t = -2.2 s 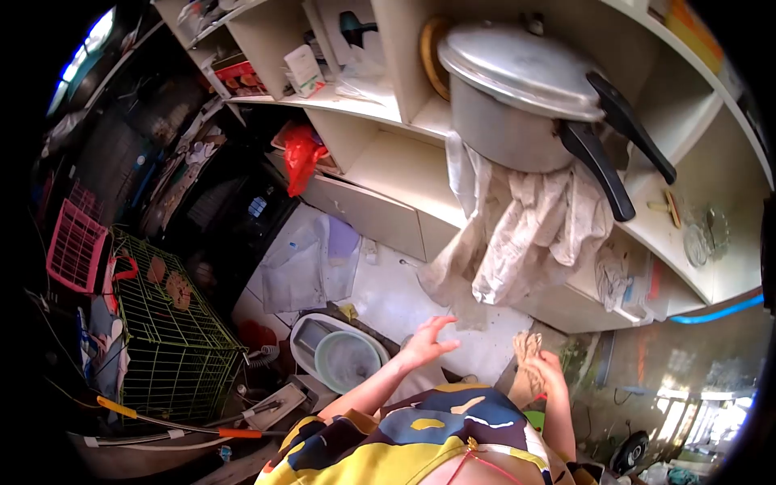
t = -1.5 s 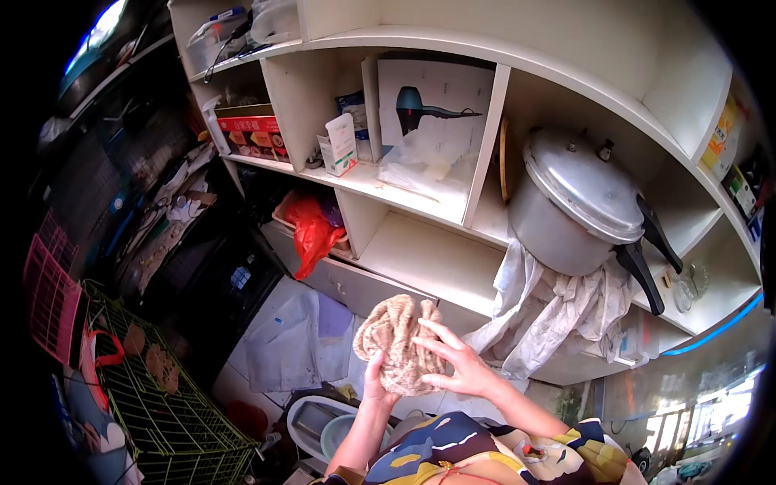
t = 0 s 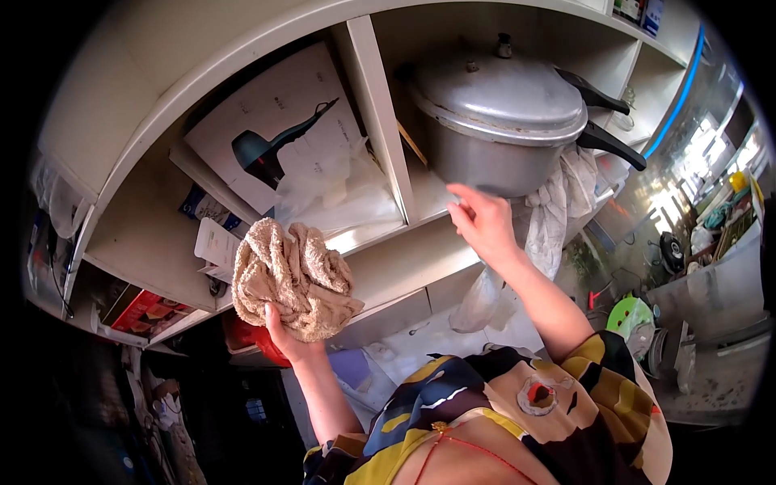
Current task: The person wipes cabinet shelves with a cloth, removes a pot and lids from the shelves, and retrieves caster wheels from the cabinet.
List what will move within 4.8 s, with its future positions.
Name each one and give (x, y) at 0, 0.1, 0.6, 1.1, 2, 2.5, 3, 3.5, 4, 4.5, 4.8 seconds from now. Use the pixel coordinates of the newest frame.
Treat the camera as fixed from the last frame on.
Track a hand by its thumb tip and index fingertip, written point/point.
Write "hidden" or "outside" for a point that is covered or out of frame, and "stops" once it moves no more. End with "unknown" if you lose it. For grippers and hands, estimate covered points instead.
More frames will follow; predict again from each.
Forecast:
beige cleaning cloth: (291, 279) (295, 280) (298, 299) (354, 301) (452, 301) (450, 302) (565, 297) (666, 317) (697, 336) (702, 407) (703, 455)
yellow enamel lid with flowers: (411, 143) (411, 143) (424, 153) (557, 229) (601, 283) (606, 301) (656, 356) (689, 434) hidden hidden hidden
left hand: (265, 308)/(272, 276) (266, 306)/(276, 274) (270, 322)/(282, 289) unknown
right hand: (452, 209)/(452, 193) (434, 179)/(438, 162) (457, 171)/(464, 176) (601, 261)/(596, 259) (625, 313)/(620, 318) (615, 340)/(614, 342) (656, 389)/(654, 393) (679, 454)/(676, 455) unknown

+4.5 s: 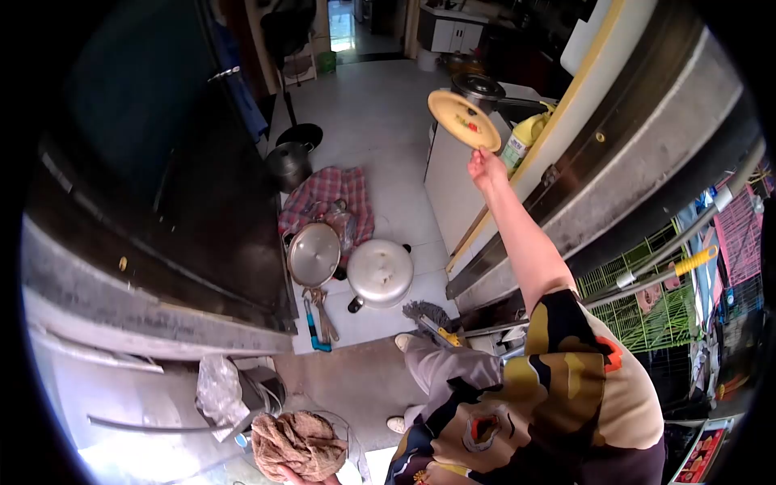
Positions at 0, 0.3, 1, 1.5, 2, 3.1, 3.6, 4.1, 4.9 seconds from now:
beige cleaning cloth: (298, 445) (302, 359) (294, 328) outside outside outside outside outside outside
yellow enamel lid with flowers: (464, 120) (501, 91) (510, 117) hidden hidden hidden hidden hidden hidden
left hand: (278, 465)/(273, 448) (273, 369)/(271, 355) (267, 325)/(272, 318) outside outside outside outside outside outside
right hand: (480, 148)/(479, 150) (501, 104)/(498, 103) (506, 119)/(502, 117) (392, 275)/(390, 273) outside outside outside outside outside

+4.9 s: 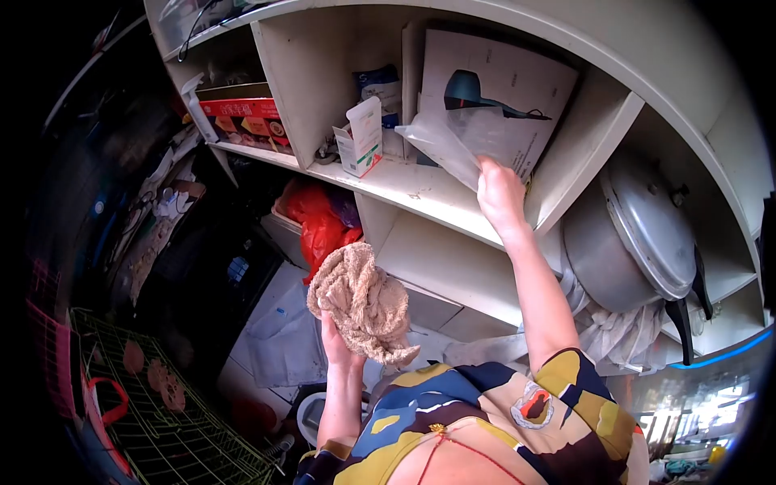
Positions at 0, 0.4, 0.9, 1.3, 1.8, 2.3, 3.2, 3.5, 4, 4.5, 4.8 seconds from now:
beige cleaning cloth: (361, 302) (366, 259) (373, 259) (343, 240) (268, 261) (253, 282) (263, 282) (250, 302) (265, 293) (279, 286) (342, 281)
translucent plastic bag: (455, 143) (432, 148) (380, 189) (354, 173) (293, 139) (327, 129) (351, 104) (360, 110) (359, 111) (337, 139) (337, 139)
small white carton: (360, 139) (360, 139) (360, 139) (360, 139) (360, 139) (360, 139) (360, 139) (360, 139) (395, 106) (403, 115) (403, 115)
left hand: (323, 303)/(347, 280) (332, 250)/(361, 232) (373, 238)/(380, 223) (323, 235)/(344, 218) (245, 263)/(265, 240) (228, 285)/(245, 263) (238, 284)/(255, 264) (226, 305)/(241, 284) unknown
right hand: (487, 173)/(478, 164) (471, 166)/(463, 153) (404, 260)/(382, 215) (388, 227)/(386, 178) (315, 158)/(325, 115) (325, 116)/(339, 102) (365, 123)/(368, 120) (369, 143)/(375, 139) (367, 141)/(374, 136) (346, 156)/(342, 133) (419, 210)/(411, 198)

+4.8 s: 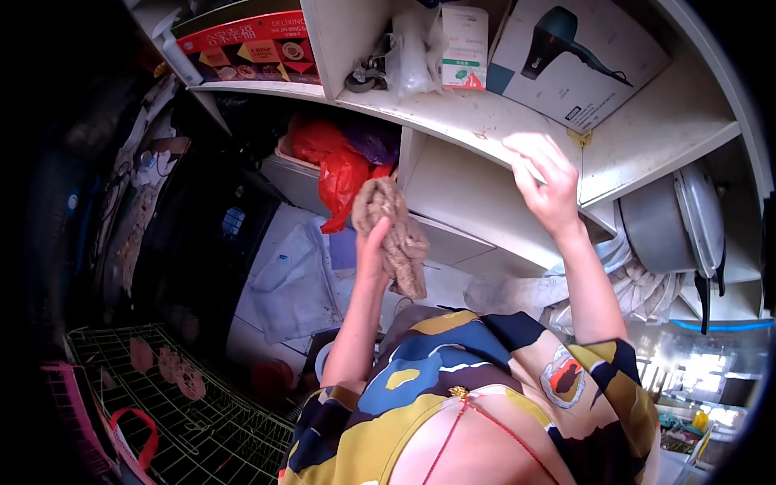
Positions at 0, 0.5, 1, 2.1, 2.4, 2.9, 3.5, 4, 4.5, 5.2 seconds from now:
beige cleaning cloth: (393, 235) (476, 194) (449, 175) stops
pair of caster wheels: (366, 78) (366, 78) (366, 78) (365, 62) (370, 66) (348, 102) (319, 119) (306, 145) (317, 141) (341, 131)
pair of caster wheels: (382, 51) (382, 51) (382, 51) (382, 51) (387, 34) (392, 42) (387, 43) (392, 48) stops
left hand: (384, 219)/(379, 199) (485, 169)/(459, 157) (375, 126)/(378, 105) (391, 98)/(383, 64) (388, 100)/(390, 61) (367, 105)/(332, 69) (283, 114)/(302, 86) (268, 135)/(294, 107) (280, 129)/(307, 103) (305, 114)/(333, 91)
right hand: (519, 162)/(513, 148) (569, 249)/(565, 243) (452, 148)/(436, 131) (389, 41)/(382, 33) (405, 53)/(401, 34) (410, 55)/(390, 32) (399, 60)/(395, 49) (412, 54)/(397, 42) (394, 47)/(390, 46) (387, 53)/(384, 34)

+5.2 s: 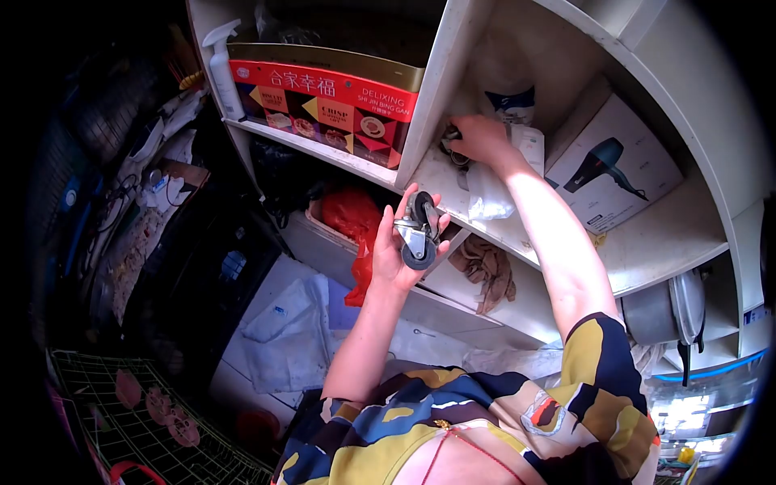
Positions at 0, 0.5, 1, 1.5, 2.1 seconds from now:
pair of caster wheels: (418, 230) (435, 239) (578, 295) (609, 419) (611, 465)
pair of caster wheels: (455, 145) (515, 146) (622, 308) (648, 417) outside
left hand: (387, 206)/(414, 186) (405, 210)/(438, 192) (584, 275)/(589, 254) (626, 406)/(622, 411) (625, 460)/(620, 466)
right hand: (455, 148)/(452, 126) (534, 135)/(516, 129) (631, 308)/(624, 291) (649, 423)/(647, 415) outside

